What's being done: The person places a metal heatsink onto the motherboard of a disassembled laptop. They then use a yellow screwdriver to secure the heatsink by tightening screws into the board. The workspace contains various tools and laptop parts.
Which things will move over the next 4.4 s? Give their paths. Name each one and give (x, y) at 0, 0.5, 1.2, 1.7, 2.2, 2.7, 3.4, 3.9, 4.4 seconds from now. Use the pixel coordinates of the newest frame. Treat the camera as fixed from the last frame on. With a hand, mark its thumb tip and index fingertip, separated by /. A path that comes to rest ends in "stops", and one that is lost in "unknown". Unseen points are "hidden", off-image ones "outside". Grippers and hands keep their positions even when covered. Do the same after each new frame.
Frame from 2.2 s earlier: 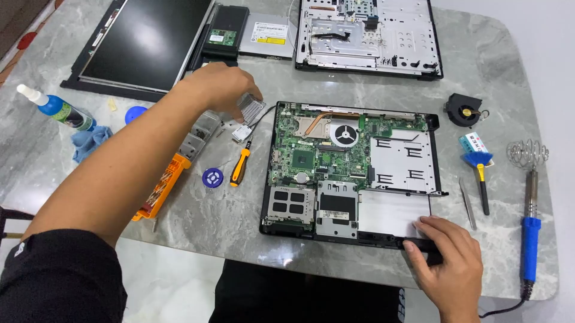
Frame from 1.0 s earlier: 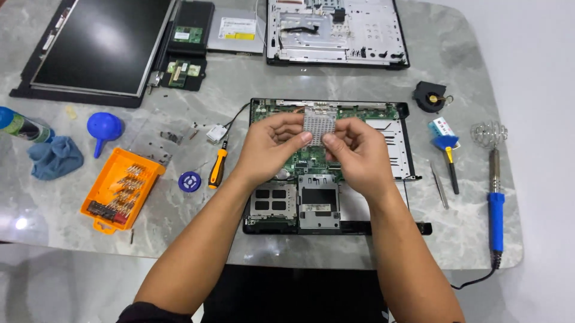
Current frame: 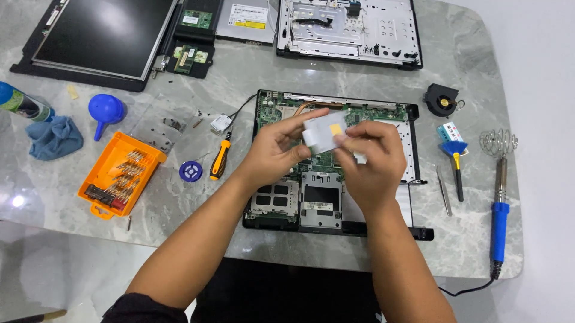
silver finned metal heatsink: (325, 132) (322, 122) (289, 116) (292, 127) (287, 117) (287, 133) (285, 149) (283, 149) (292, 127)
left hand: (316, 152)/(325, 109) (283, 118)/(291, 87) (273, 108)/(281, 95) (275, 136)/(288, 110) (273, 137)/(269, 107) (266, 134)/(273, 103) (274, 175)/(279, 137) (273, 170)/(276, 137) (277, 128)/(279, 108)
right hand: (338, 132)/(341, 136) (335, 126)/(332, 120) (302, 146)/(304, 95) (303, 146)/(293, 110) (282, 151)/(296, 84) (290, 165)/(282, 105) (290, 176)/(278, 125) (291, 174)/(282, 122) (281, 152)/(294, 105)

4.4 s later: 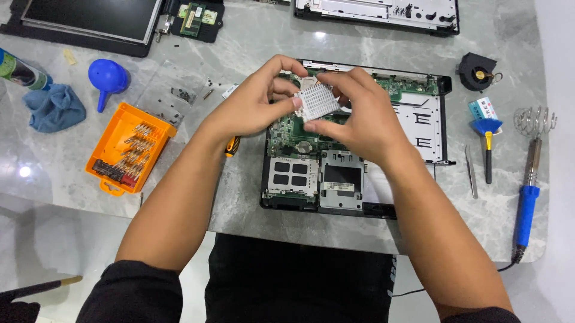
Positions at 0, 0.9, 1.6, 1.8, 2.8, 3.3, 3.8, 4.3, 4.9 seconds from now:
silver finned metal heatsink: (317, 100) (309, 119) stops
left hand: (301, 102)/(304, 78) (303, 101)/(303, 71) (288, 146)/(299, 100) (289, 147)/(297, 101) (296, 146)/(294, 107) (292, 151)/(292, 108) (291, 149)/(292, 108) (290, 147)/(296, 104) (288, 146)/(299, 100)
right hand: (304, 128)/(320, 76) (312, 141)/(316, 105) (314, 141)/(317, 103) (312, 142)/(319, 101) (312, 136)/(319, 105) (313, 144)/(319, 106) (313, 142)/(319, 106) (316, 143)/(319, 107) (317, 144)/(319, 105)

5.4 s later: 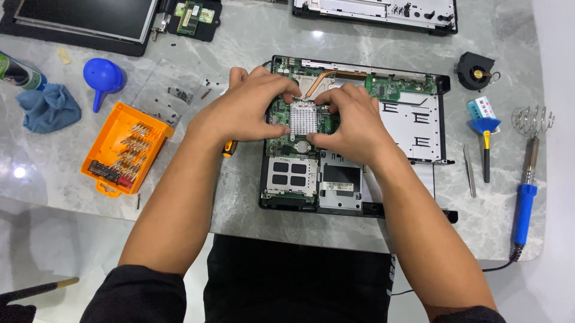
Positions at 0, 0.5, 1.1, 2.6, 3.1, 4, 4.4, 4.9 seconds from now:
left hand: (285, 133)/(295, 98) (292, 146)/(296, 96) (289, 138)/(294, 103) (287, 147)/(302, 97) (287, 150)/(300, 99) (295, 146)/(296, 111) (291, 147)/(300, 102) (289, 148)/(297, 100)

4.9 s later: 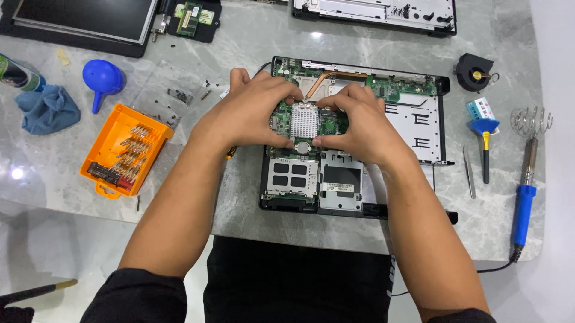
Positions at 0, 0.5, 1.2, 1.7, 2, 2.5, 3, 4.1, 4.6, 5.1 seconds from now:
left hand: (289, 149)/(297, 101) (287, 147)/(296, 99) (290, 147)/(298, 98) (290, 147)/(297, 101) (290, 147)/(297, 101) (286, 136)/(295, 102) (292, 139)/(297, 102) (289, 142)/(296, 110) (301, 140)/(305, 108) (306, 142)/(308, 110)
right hand: (317, 144)/(319, 108) (316, 143)/(320, 110) (316, 141)/(319, 106) (317, 144)/(318, 107) (315, 143)/(318, 106) (315, 143)/(319, 106) (313, 144)/(318, 106) (314, 139)/(317, 111) (355, 101)/(368, 74) (508, 176)/(520, 173)

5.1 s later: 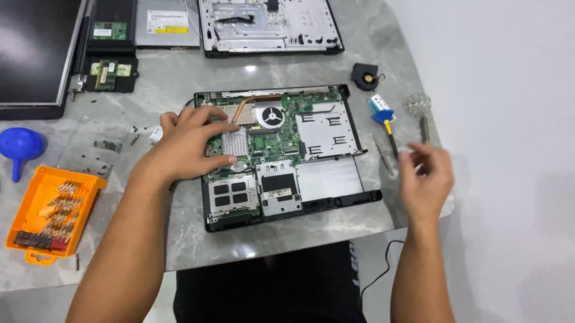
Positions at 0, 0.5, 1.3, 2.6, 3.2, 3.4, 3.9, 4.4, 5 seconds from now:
yellow and black screwdriver: hidden hidden hidden (168, 224) (212, 266) (218, 260) (222, 237) (280, 197) (332, 182)
left hand: (236, 162)/(233, 134) (232, 164)/(230, 135) (230, 159)/(226, 125) (166, 201)/(155, 171) (215, 248)/(185, 225) (172, 231)/(192, 213) (182, 212)/(200, 212) (98, 163)/(97, 149) (119, 121)/(124, 115)
right hand: (403, 152)/(409, 147) (385, 169)/(385, 164) (382, 172)/(385, 163) (397, 170)/(397, 161) (231, 271)/(230, 242) (245, 255)/(228, 237) (240, 238)/(228, 232) (288, 210)/(282, 197) (335, 194)/(342, 179)

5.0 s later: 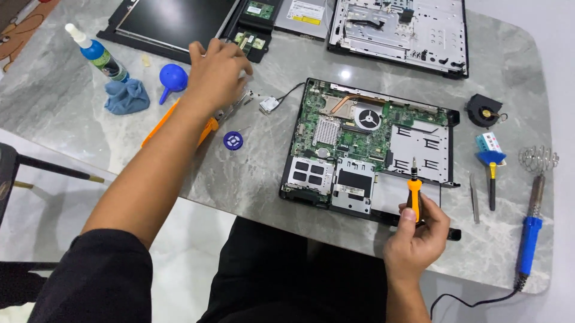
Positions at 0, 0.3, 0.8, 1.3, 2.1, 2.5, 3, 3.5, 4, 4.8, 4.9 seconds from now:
yellow and black screwdriver: (414, 195) (412, 193) (411, 193) (411, 194) (410, 194) (407, 157) (396, 147) (395, 151) (395, 152) (405, 145) (400, 134)
left hand: (244, 80)/(249, 76) (240, 85)/(240, 86) (236, 74)/(244, 80) (255, 96)/(255, 94) (276, 73)/(275, 75) (357, 112)/(356, 87) (353, 117)/(355, 95) (358, 123)/(359, 101) (361, 125)/(362, 100) (330, 127)/(337, 110) (327, 137)/(333, 120)
right hand: (411, 210)/(424, 198) (409, 209)/(423, 195) (408, 208)/(422, 195) (408, 208)/(422, 196) (409, 209)/(421, 196) (413, 169)/(422, 156) (401, 158)/(409, 145) (401, 159)/(404, 147) (399, 159)/(403, 147) (408, 150)/(412, 139) (404, 137)/(406, 125)

